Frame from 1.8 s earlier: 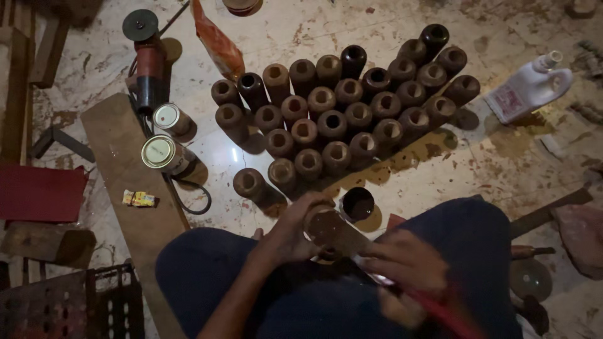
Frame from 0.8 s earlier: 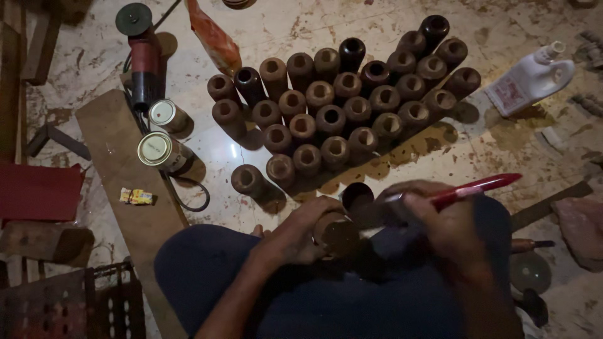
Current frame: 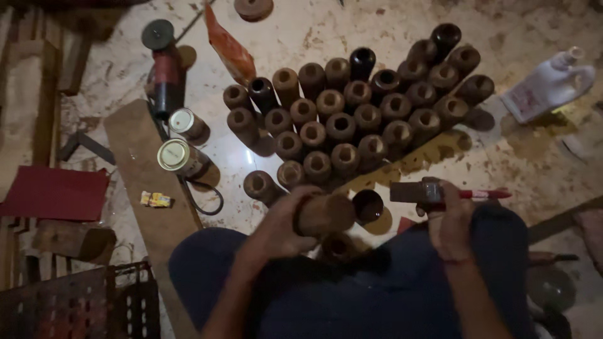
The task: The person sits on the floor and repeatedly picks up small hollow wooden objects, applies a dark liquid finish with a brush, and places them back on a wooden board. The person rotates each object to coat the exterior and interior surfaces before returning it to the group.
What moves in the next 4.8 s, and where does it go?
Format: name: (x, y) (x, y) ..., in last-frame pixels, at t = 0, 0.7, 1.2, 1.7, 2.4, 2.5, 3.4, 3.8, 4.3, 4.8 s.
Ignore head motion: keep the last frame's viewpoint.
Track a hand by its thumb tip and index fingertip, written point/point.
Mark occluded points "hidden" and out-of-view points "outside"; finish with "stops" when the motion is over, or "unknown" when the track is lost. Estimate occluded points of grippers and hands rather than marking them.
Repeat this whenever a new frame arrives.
red-handled paintbrush: (448, 193) (439, 192) (416, 196) (386, 204) (410, 192) (421, 190) (431, 207) (432, 196) (385, 198) (371, 197)
hollow wooden cylinder: (323, 215) (246, 145) stops
hollow wooden cylinder: (261, 187) (261, 187) (261, 187) (240, 186) (280, 199) (296, 204) (330, 225) (317, 219) (296, 210) (504, 139)
left hand: (316, 244)/(319, 190) (269, 152)/(238, 120) (258, 153)/(232, 146) (252, 184)/(228, 180) (295, 230)/(284, 188) (321, 239)/(312, 197) (342, 243)/(333, 197) (329, 239)/(316, 199) (270, 227)/(291, 200) (472, 154)/(476, 124)
right hand: (450, 179)/(432, 177) (436, 179)/(421, 180) (404, 189)/(399, 186) (371, 203)/(374, 197) (396, 183)/(395, 190) (409, 177)/(407, 188) (451, 196)/(419, 190) (444, 183)/(420, 181) (398, 182)/(379, 181) (361, 179)/(348, 180)

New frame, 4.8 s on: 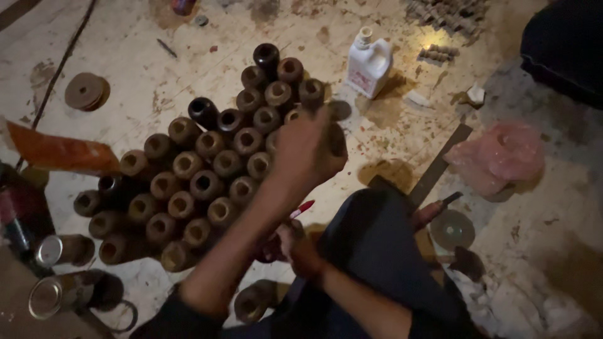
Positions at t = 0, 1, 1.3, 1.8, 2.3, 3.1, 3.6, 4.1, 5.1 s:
red-handled paintbrush: (287, 218) (281, 225) (279, 227) (266, 237) (302, 205) (307, 298) (282, 318) (314, 315) (322, 291)
hollow wooden cylinder: (330, 141) (357, 131) stops
hollow wooden cylinder: (311, 95) (311, 95) (311, 96) (296, 67) (269, 266) (225, 279) (226, 277) (224, 283) (246, 302)
left hand: (340, 147)/(329, 120) (362, 147)/(369, 107) (328, 108)/(327, 76) (292, 94)/(269, 84) (299, 265)/(276, 224) (263, 266)/(223, 245) (258, 257)/(222, 242) (272, 263)/(232, 243) (287, 299)/(275, 261)
right hand: (269, 208)/(260, 214) (249, 229)/(245, 212) (247, 226)/(243, 228) (254, 216)/(256, 232) (282, 203)/(271, 212) (301, 309)/(288, 291) (306, 324)/(290, 306) (322, 328)/(299, 314) (303, 314)/(291, 310)

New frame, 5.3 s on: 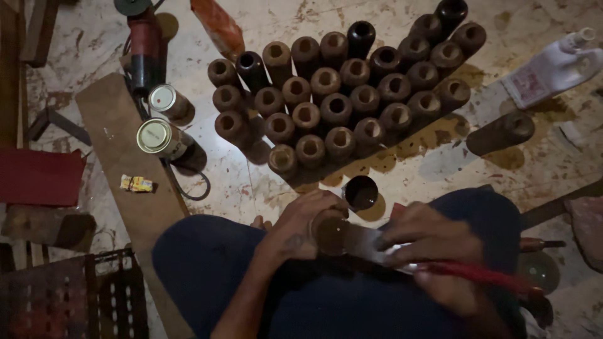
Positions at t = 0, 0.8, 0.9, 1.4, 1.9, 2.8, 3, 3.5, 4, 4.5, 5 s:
red-handled paintbrush: (429, 264) (411, 281) (411, 277) (416, 281) (389, 285) (433, 230) (429, 230) (428, 228) (424, 224) (422, 230) (423, 218)
hollow wooden cylinder: (330, 233) (330, 231) (331, 231) (329, 230) (328, 226) (242, 160) (234, 163) (235, 158) stops
hollow wooden cylinder: (269, 102) (269, 102) (269, 102) (269, 102) (269, 102) (269, 102) (269, 102) (269, 102) (269, 102) (268, 100) (215, 75)
left hand: (334, 242)/(346, 211) (330, 250)/(344, 209) (328, 250)/(343, 211) (332, 246)/(342, 209) (338, 243)/(340, 203) (247, 172)/(236, 145) (243, 167)/(234, 143) (241, 154)/(218, 121) (275, 150)/(258, 131) (281, 105)/(266, 84) (179, 60)/(169, 55)
right hand: (411, 271)/(389, 258) (388, 266)/(376, 255) (392, 275)/(378, 256) (392, 275)/(378, 255) (378, 289)/(368, 274) (430, 222)/(405, 210) (430, 221)/(403, 209) (422, 219)/(398, 211) (423, 212)/(396, 206) (423, 217)/(397, 211) (425, 202)/(400, 200)

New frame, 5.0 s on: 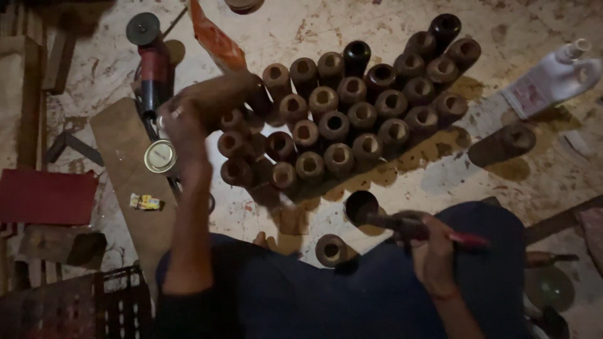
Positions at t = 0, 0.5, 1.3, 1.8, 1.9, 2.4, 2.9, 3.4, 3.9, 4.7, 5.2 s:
red-handled paintbrush: (429, 231) (388, 197) (423, 189) (415, 208) (437, 205) (412, 219) (404, 219) (428, 201) (433, 213) (406, 253) (429, 216)
hollow wooden cylinder: (217, 98) (285, 186) (322, 209) (334, 221) (336, 221) (336, 225) (328, 217) (333, 215) (337, 214) (340, 246) (314, 215)
left hand: (184, 84)/(176, 80) (302, 205)/(287, 165) (340, 226)/(325, 185) (344, 237)/(343, 198) (348, 239)/(343, 197) (349, 250)/(349, 204) (341, 226)/(330, 190) (332, 237)/(336, 193) (338, 246)/(334, 197) (323, 276)/(337, 246) (311, 248)/(308, 195)
right hand: (431, 215)/(405, 212) (381, 197)/(385, 195) (415, 185)/(411, 193) (407, 203)/(402, 204) (424, 204)/(418, 205) (405, 219)/(399, 218) (401, 217)/(397, 221) (425, 197)/(415, 201) (420, 221)/(405, 218) (392, 266)/(391, 268) (424, 230)/(408, 229)

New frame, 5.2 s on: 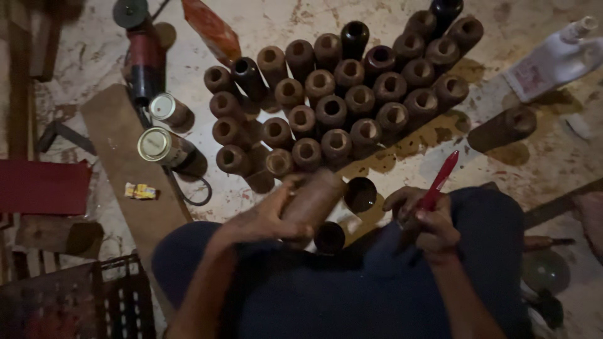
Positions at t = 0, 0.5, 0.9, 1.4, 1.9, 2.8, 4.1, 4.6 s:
red-handled paintbrush: (427, 202) (416, 199) (415, 201) (415, 199) (415, 183) (381, 247) (388, 265) (426, 227)
hollow wooden cylinder: (312, 202) (249, 92) (251, 104) stops
hollow wooden cylinder: (278, 133) (278, 133) (278, 133) (278, 133) (275, 128) (324, 201) (320, 200) (327, 200)
left hand: (309, 236)/(306, 182) (258, 103)/(252, 77) (258, 112)/(257, 80) (256, 110)/(260, 87) (288, 137)/(273, 117) (337, 211)/(322, 176) (336, 216)/(326, 180) (328, 216)/(324, 179)
right hand: (422, 216)/(406, 215) (412, 210)/(397, 214) (412, 212)/(395, 213) (408, 210)/(393, 212) (410, 186)/(389, 188) (373, 249)/(371, 225) (370, 259)/(368, 238) (411, 223)/(394, 211)

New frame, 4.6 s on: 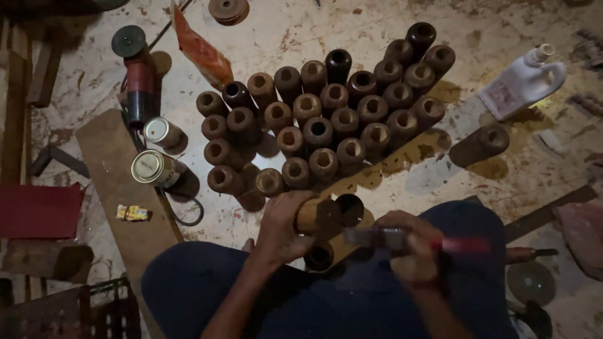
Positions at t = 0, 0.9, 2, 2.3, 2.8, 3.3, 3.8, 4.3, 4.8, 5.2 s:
red-handled paintbrush: (415, 241) (422, 226) (410, 241) (412, 229) (410, 231) (413, 216) (411, 210) (409, 223) (359, 268) (352, 247)
hollow wooden cylinder: (318, 217) (327, 229) (315, 226) (248, 152) (244, 148) stops
hollow wooden cylinder: (270, 183) (270, 183) (270, 183) (270, 183) (270, 183) (270, 178) (246, 199) (279, 214) (305, 218) (316, 238)
left hand: (320, 233)/(314, 196) (313, 258)/(326, 208) (313, 262)/(311, 201) (252, 190)/(232, 138) (254, 159)/(253, 136) (281, 183)/(268, 153) (226, 196)/(222, 194) (314, 224)/(288, 190) (325, 228)/(304, 195) (328, 255)/(332, 221)
right hand: (400, 238)/(383, 226) (442, 207)/(396, 225) (404, 233)/(383, 257) (405, 216)/(382, 240) (402, 217)/(381, 240) (427, 192)/(384, 204) (422, 187)/(384, 198) (395, 220)/(393, 202) (345, 266)/(341, 248) (347, 228)/(351, 203)

